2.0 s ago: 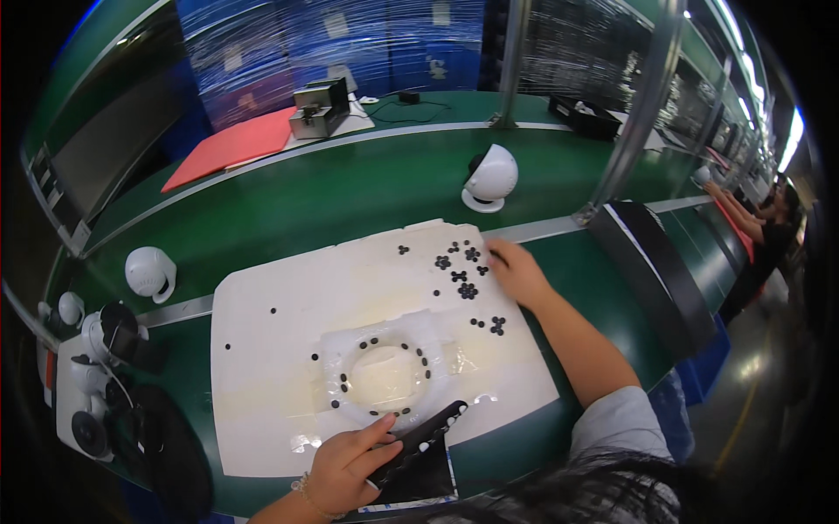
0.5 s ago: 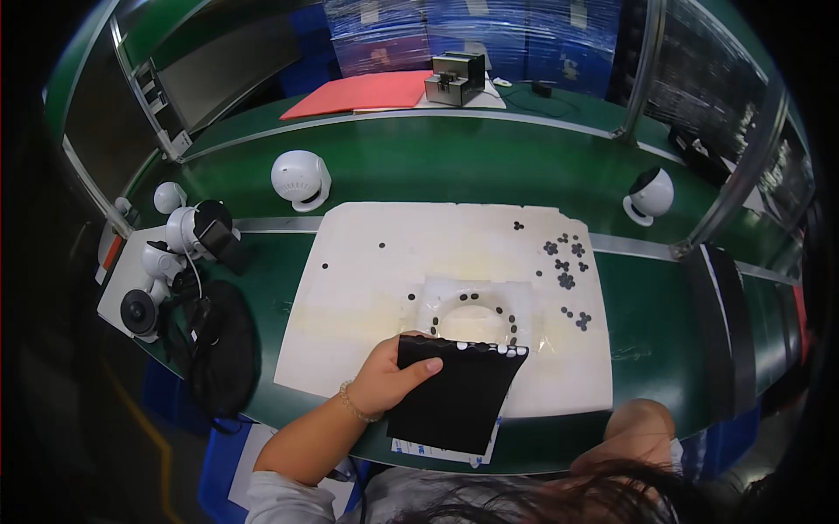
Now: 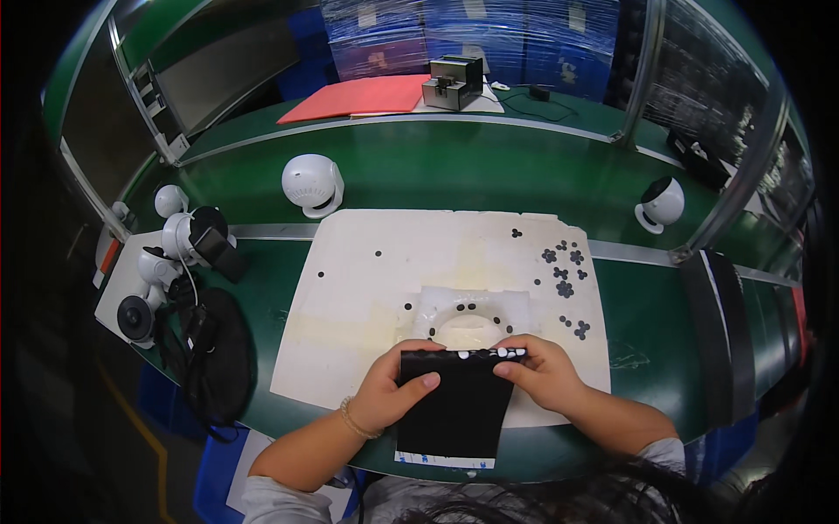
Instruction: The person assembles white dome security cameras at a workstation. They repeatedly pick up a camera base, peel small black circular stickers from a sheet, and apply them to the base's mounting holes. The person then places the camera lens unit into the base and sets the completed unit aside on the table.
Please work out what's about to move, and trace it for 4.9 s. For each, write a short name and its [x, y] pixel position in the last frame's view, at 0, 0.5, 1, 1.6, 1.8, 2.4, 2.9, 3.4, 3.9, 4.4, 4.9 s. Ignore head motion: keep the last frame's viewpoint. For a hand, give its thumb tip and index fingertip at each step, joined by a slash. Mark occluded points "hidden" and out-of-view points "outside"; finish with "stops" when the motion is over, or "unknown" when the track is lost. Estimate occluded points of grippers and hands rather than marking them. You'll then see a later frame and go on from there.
black sticker sheet: [454, 405] [455, 410] [459, 414] [455, 415] [453, 415] [463, 410] [451, 433] [455, 433] [451, 430] stops
white dome camera: [312, 183] [312, 183] [312, 183] [312, 183] [312, 183] [406, 171] [483, 273] [479, 331] stops
left hand: [436, 371]/[440, 352] [429, 372]/[432, 361] [447, 387]/[450, 369] [445, 385]/[448, 373] [443, 385]/[448, 374] [454, 398]/[467, 382] [453, 418]/[461, 400] [444, 420]/[451, 402] [439, 414]/[439, 398] [440, 410]/[432, 402] [441, 411]/[429, 403]
right hand: [496, 371]/[489, 347] [498, 371]/[492, 359] [495, 375]/[489, 362] [493, 379]/[488, 355] [500, 384]/[489, 355] [397, 222]/[410, 204] [551, 243]/[544, 245] [525, 370]/[536, 334] [509, 406]/[500, 393] [497, 415]/[489, 410] [502, 402]/[492, 393]

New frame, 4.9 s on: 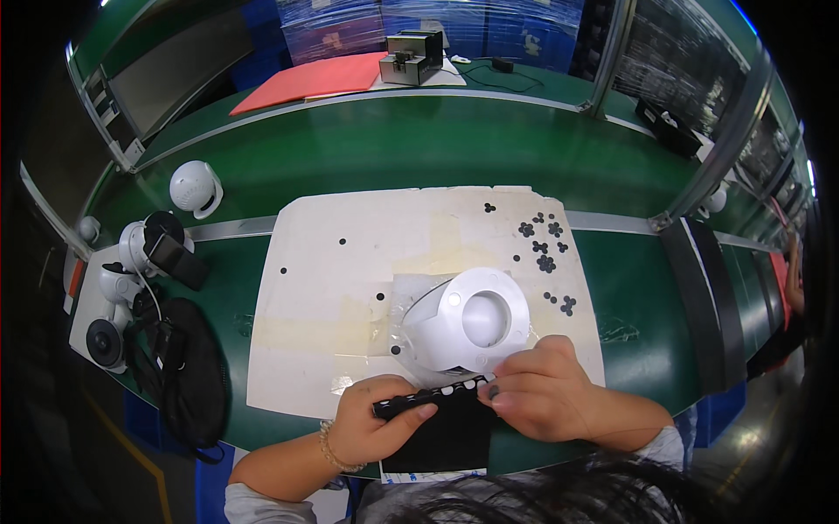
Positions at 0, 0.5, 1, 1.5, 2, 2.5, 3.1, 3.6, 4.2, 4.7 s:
black sticker sheet: [439, 430] [442, 428] [456, 430] [457, 427] [456, 428] [459, 425] [466, 426] [463, 426] [470, 422] [470, 420]
left hand: [431, 410]/[416, 403] [433, 416]/[431, 402] [423, 423]/[443, 403] [424, 421]/[440, 402] [430, 422]/[444, 400] stops
right hand: [497, 396]/[488, 392] [495, 458]/[471, 434] [507, 294]/[527, 203] [509, 313]/[501, 286] [471, 319]/[481, 237] [505, 361]/[504, 348] [494, 371]/[491, 365] [483, 407]/[475, 382] [529, 344]/[526, 336] unknown

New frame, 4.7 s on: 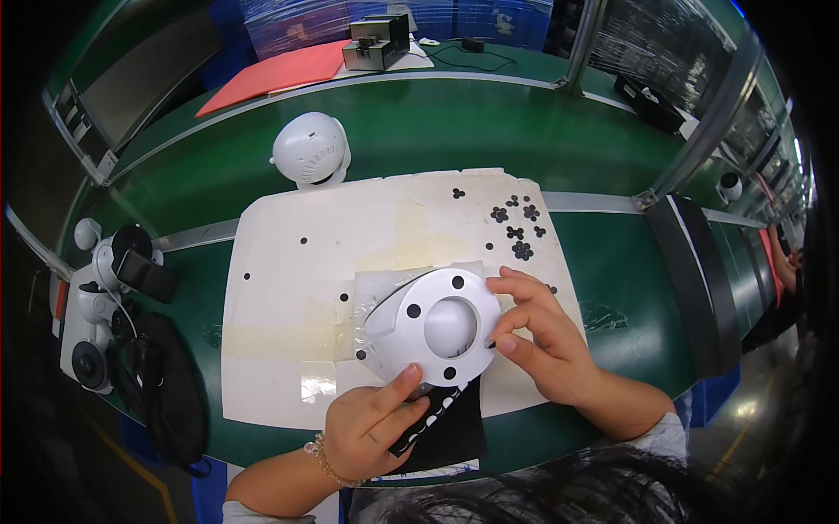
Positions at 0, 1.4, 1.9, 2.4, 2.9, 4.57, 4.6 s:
black sticker sheet: [444, 427] [446, 428] [440, 430] [444, 424] [445, 431] [428, 418] [429, 417]
white dome camera: [433, 327] [438, 330] [545, 120] [657, 144] stops
white dome camera: [311, 151] [311, 151] [311, 151] [311, 151] [445, 158] [412, 333] [412, 333]
left hand: [413, 415]/[419, 405] [411, 417]/[419, 405] [423, 421]/[428, 398] [431, 421]/[431, 395] [431, 425]/[431, 399] [420, 428]/[419, 407] [420, 429]/[420, 406]

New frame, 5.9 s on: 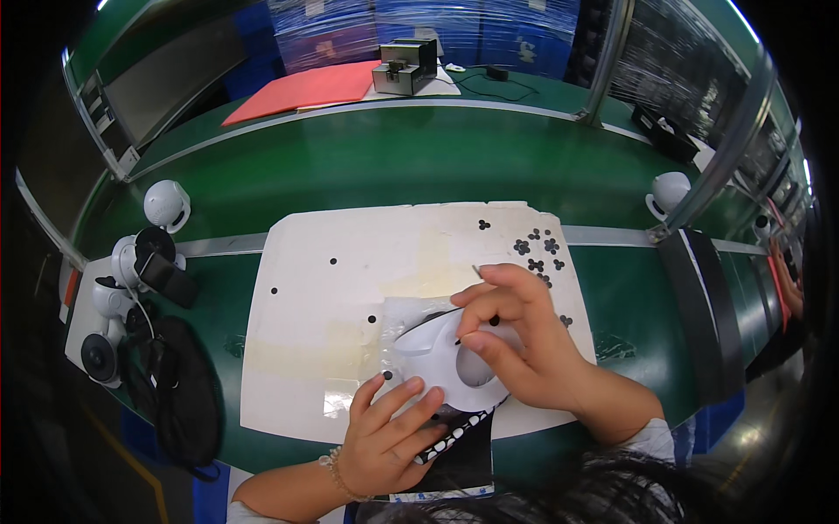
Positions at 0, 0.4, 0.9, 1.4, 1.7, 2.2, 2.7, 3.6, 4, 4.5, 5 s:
black sticker sheet: [458, 456] [457, 454] [459, 454] [460, 454] [460, 453] [461, 449] [462, 447] [465, 455] [498, 426] [489, 443] [480, 460]
white dome camera: [452, 358] [452, 358] [452, 358] [452, 358] [452, 358] [452, 358] [452, 358] [534, 182] [541, 177] stops
white dome camera: [166, 204] [166, 204] [166, 204] [166, 204] [166, 204] [166, 204] [166, 204] [166, 204] [166, 204] [240, 170] [382, 348]
left hand: [432, 445]/[436, 430] [436, 445]/[439, 432] [442, 441]/[445, 427] [443, 440]/[441, 424] [448, 439]/[442, 428] [445, 437]/[439, 427] [443, 438]/[437, 428] [437, 453]/[456, 433] [455, 469]/[469, 455] [459, 477]/[483, 458] [439, 466]/[484, 447]
right hand: [473, 341]/[477, 272] [471, 343]/[473, 280] [490, 395]/[483, 383] [482, 399]/[478, 392] [489, 414]/[488, 393] [507, 412]/[513, 400] [515, 378]/[513, 369] [545, 207]/[544, 196] [451, 201]/[444, 195] [291, 212]/[301, 194] [499, 268]/[491, 267]

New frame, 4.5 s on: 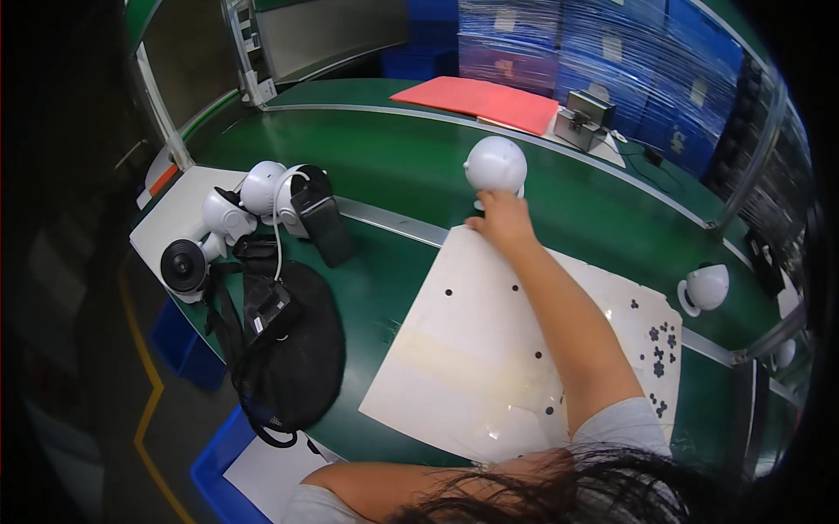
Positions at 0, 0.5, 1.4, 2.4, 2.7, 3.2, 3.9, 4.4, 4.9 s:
black sticker sheet: [593, 484] [583, 496] [560, 479] [568, 479] [566, 480] stops
white dome camera: [496, 169] [637, 382] [627, 408] stops
left hand: [552, 508]/[579, 496] [548, 495]/[597, 485] [559, 459]/[572, 445] [562, 468]/[582, 453] [549, 472]/[577, 458] [550, 475]/[576, 461] [540, 476]/[581, 463] [546, 472]/[581, 460] [551, 466]/[579, 455]
right hand: [472, 218]/[484, 205] [670, 350]/[660, 346] [622, 465]/[630, 459] [630, 477]/[652, 476] [660, 392]/[695, 337] [656, 401]/[685, 360] [634, 398]/[658, 354] [633, 401]/[649, 370] [621, 442]/[625, 436]

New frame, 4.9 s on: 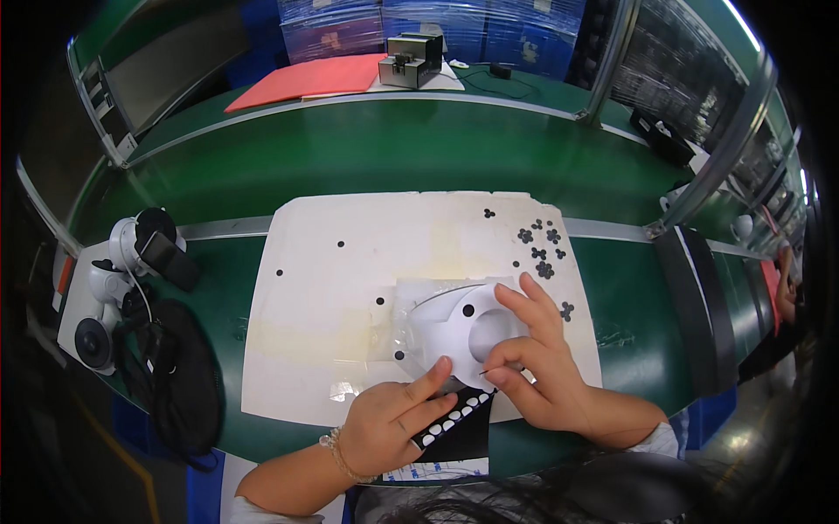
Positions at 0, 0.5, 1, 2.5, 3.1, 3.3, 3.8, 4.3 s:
black sticker sheet: [455, 435] [453, 436] [452, 437] [456, 431] [439, 414] stops
white dome camera: [468, 337] [468, 337] [468, 337] [468, 337] [550, 164] [555, 166] [577, 171] [577, 171]
white dome camera: hidden hidden hidden hidden hidden [271, 513] [332, 472] [256, 491]
left hand: [431, 419]/[451, 400] [431, 420]/[446, 399] [439, 423]/[442, 400] [433, 416]/[441, 399] [399, 404]/[364, 349] [229, 464]/[192, 454] [331, 472]/[307, 471] outside/[208, 468]
right hand: [491, 374]/[492, 365] [487, 380]/[486, 372] [487, 412]/[483, 392] [531, 363]/[541, 326] [545, 191]/[544, 178] [545, 198]/[545, 190] [582, 255]/[573, 252] [521, 294]/[518, 293]

